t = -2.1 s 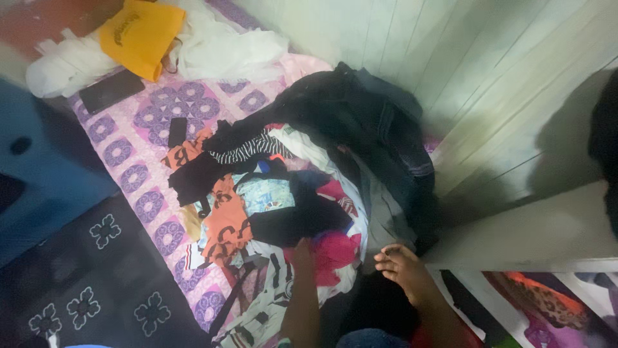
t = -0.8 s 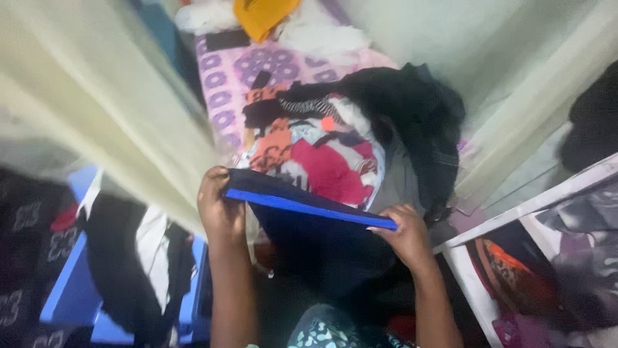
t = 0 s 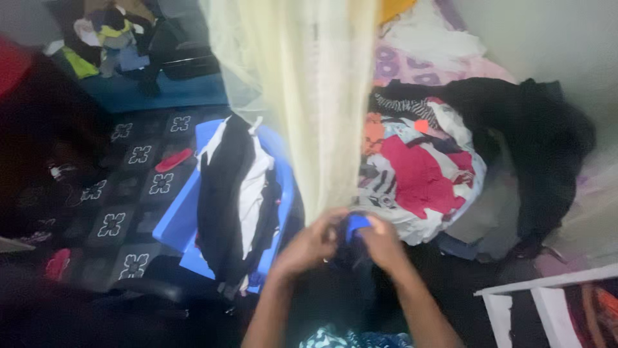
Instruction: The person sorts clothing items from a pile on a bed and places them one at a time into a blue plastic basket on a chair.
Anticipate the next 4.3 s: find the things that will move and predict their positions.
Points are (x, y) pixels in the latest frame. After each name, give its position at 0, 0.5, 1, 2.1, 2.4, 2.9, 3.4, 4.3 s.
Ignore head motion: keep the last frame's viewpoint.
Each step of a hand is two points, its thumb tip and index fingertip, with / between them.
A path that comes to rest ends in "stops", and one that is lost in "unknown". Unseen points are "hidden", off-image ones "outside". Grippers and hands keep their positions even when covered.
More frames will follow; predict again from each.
dark garment with blue waistband: (350, 249) (265, 240) (217, 177) stops
bright pink garment: (418, 178) (418, 178) (418, 178) (418, 178) (418, 178) (418, 178) (418, 178) (442, 185)
left hand: (327, 243)/(334, 212) (253, 232)/(264, 223) (216, 164)/(201, 152) (362, 254)/(361, 247) (400, 267)/(397, 260) (405, 207)/(399, 206) (413, 198)/(412, 196) (450, 172)/(438, 159)
right hand: (363, 230)/(356, 226) (300, 225)/(297, 216) (300, 213)/(299, 203) (426, 242)/(425, 236) (484, 251)/(479, 247) (507, 214)/(500, 214) (491, 206)/(487, 209) (437, 198)/(459, 186)

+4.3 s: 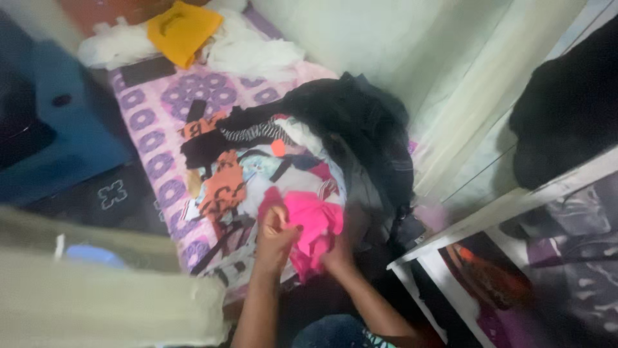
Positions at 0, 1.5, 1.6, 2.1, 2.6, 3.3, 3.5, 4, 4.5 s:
bright pink garment: (309, 227) outside outside outside outside outside stops
left hand: (301, 230)/(284, 223) outside outside outside outside (214, 345)/(215, 339) (259, 337)/(256, 329) (334, 320)/(330, 312) (331, 259)/(326, 255)
right hand: (311, 241)/(325, 218) outside outside/(149, 344) outside outside outside/(207, 340) (252, 338)/(251, 324) (341, 310)/(338, 298) (354, 251)/(351, 248)

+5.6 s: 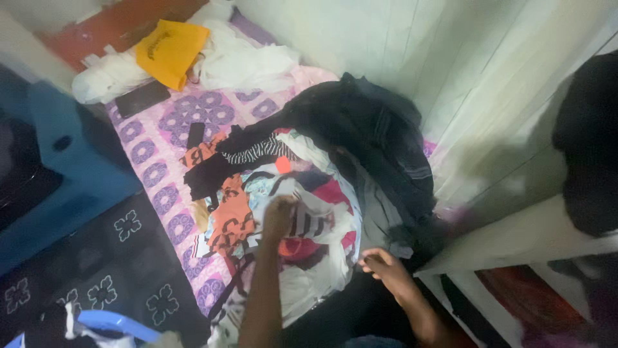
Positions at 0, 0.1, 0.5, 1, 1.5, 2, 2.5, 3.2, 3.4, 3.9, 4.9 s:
black-and-white striped garment with red trim: (307, 215) (291, 211) (303, 274) outside outside outside outside outside outside outside outside
left hand: (292, 202)/(293, 201) (279, 198)/(280, 198) (270, 255)/(258, 258) outside outside unknown
right hand: (367, 256)/(363, 255) (360, 259)/(358, 256) (339, 297)/(345, 258) outside/(376, 338) outside outside outside outside outside outside outside

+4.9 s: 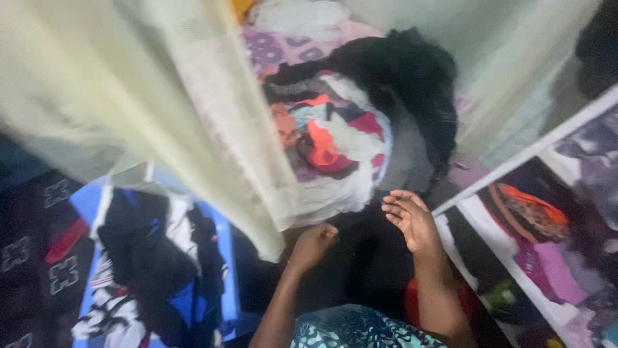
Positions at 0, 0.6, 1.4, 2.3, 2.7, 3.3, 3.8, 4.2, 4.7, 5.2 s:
white garment: (323, 195) (323, 195) (311, 173) (398, 106) (381, 196) (322, 247) (256, 266) (242, 271) (228, 274) (25, 303)
left hand: (333, 235)/(333, 231) (372, 216)/(369, 214) (336, 161)/(329, 157) (357, 91)/(366, 67) (312, 211)/(310, 193) (275, 231)/(277, 222) (174, 254)/(175, 241) (243, 276)/(226, 246) (197, 309)/(191, 295) (20, 295)/(3, 282)
right hand: (400, 198)/(395, 195) (436, 187)/(430, 185) (416, 161)/(413, 166) (417, 166)/(399, 173) (442, 173)/(420, 161) (371, 206)/(348, 204) (318, 223)/(314, 212) (244, 262)/(239, 241) (249, 223)/(251, 203) (250, 223)/(253, 211)

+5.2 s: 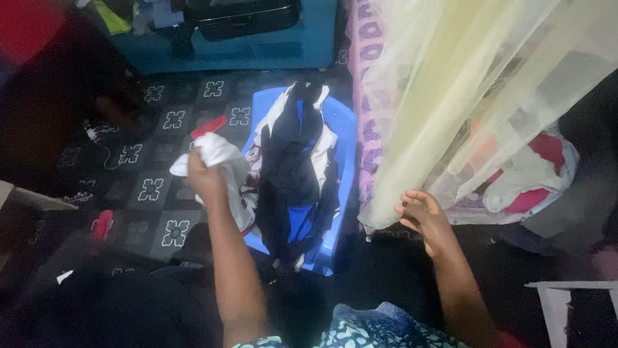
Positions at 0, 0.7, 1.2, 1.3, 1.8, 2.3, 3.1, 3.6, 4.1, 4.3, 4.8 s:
white garment: (222, 174) (255, 191) stops
off-white long-sleeved garment: (521, 179) (521, 179) (521, 179) (521, 179) (521, 179) (521, 179) (574, 171) (567, 193) (562, 236) (518, 257) (425, 240)
left hand: (218, 166)/(212, 151) (295, 205)/(294, 201) (457, 267)/(458, 261) (477, 271)/(476, 264) (511, 233)/(505, 232) (522, 199)/(516, 195) outside (549, 188)/(559, 191) outside (575, 223)/(590, 200) (365, 212)/(344, 193)
right hand: (407, 203)/(408, 193) (422, 214)/(418, 207) (534, 243)/(524, 235) (570, 257)/(559, 249) outside outside (611, 223)/(593, 206) (610, 233)/(595, 222) (607, 255)/outside (545, 248)/(560, 236) (507, 229)/(497, 219)

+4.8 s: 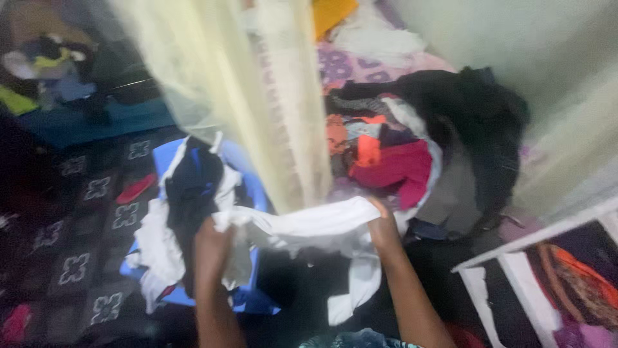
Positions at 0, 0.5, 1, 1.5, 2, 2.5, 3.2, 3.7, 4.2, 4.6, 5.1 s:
off-white long-sleeved garment: (304, 232) (285, 239) (144, 232) (162, 229) (162, 229) hidden hidden hidden hidden hidden hidden
magenta pink garment: (398, 169) (398, 169) (398, 169) (398, 169) (398, 169) (398, 169) (398, 169) (408, 165) (411, 155) (454, 156) (463, 165)
left hand: (239, 219)/(222, 207) (277, 254)/(271, 237) (126, 218)/(98, 217) (217, 224)/(212, 222) (338, 236)/(338, 229) (401, 231)/(399, 224) (391, 182)/(392, 170) (388, 146)/(390, 146) (388, 139)/(391, 137) (449, 116)/(451, 110) (462, 161)/(446, 123)
right hand: (364, 208)/(357, 201) (300, 206)/(286, 201) (293, 209)/(288, 202) (312, 210)/(307, 205) (386, 221)/(380, 214) (482, 228)/(475, 224) (488, 198)/(483, 196) (473, 185)/(465, 184) (468, 184)/(465, 184) (473, 155)/(473, 149) (494, 164)/(487, 157)

